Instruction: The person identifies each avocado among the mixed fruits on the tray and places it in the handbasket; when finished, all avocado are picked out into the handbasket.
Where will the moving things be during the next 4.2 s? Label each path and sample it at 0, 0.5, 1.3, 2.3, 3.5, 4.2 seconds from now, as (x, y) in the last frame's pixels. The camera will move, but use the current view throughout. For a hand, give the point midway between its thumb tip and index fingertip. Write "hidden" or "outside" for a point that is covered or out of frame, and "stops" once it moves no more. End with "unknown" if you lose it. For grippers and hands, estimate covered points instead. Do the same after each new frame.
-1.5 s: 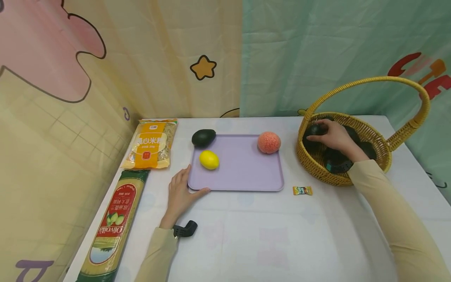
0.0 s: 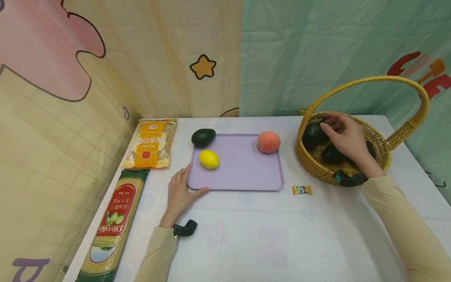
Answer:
right hand: (324, 119) (327, 116) (283, 126) (217, 130) (197, 134) (201, 136)

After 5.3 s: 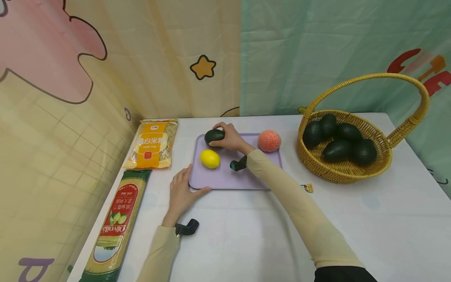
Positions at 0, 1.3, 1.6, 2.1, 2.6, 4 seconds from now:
dark green avocado: (216, 137) (222, 128) (222, 128) (230, 129) (246, 131) (327, 128)
right hand: (210, 136) (217, 126) (217, 125) (226, 127) (243, 128) (330, 124)

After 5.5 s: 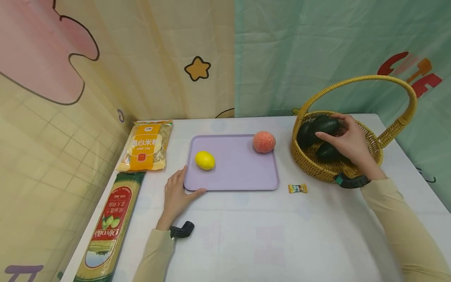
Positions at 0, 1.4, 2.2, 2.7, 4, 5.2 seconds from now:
dark green avocado: (323, 128) (332, 134) (326, 140) (320, 146) (318, 149) (318, 149)
right hand: (326, 124) (334, 126) (327, 131) (321, 140) (321, 144) unknown

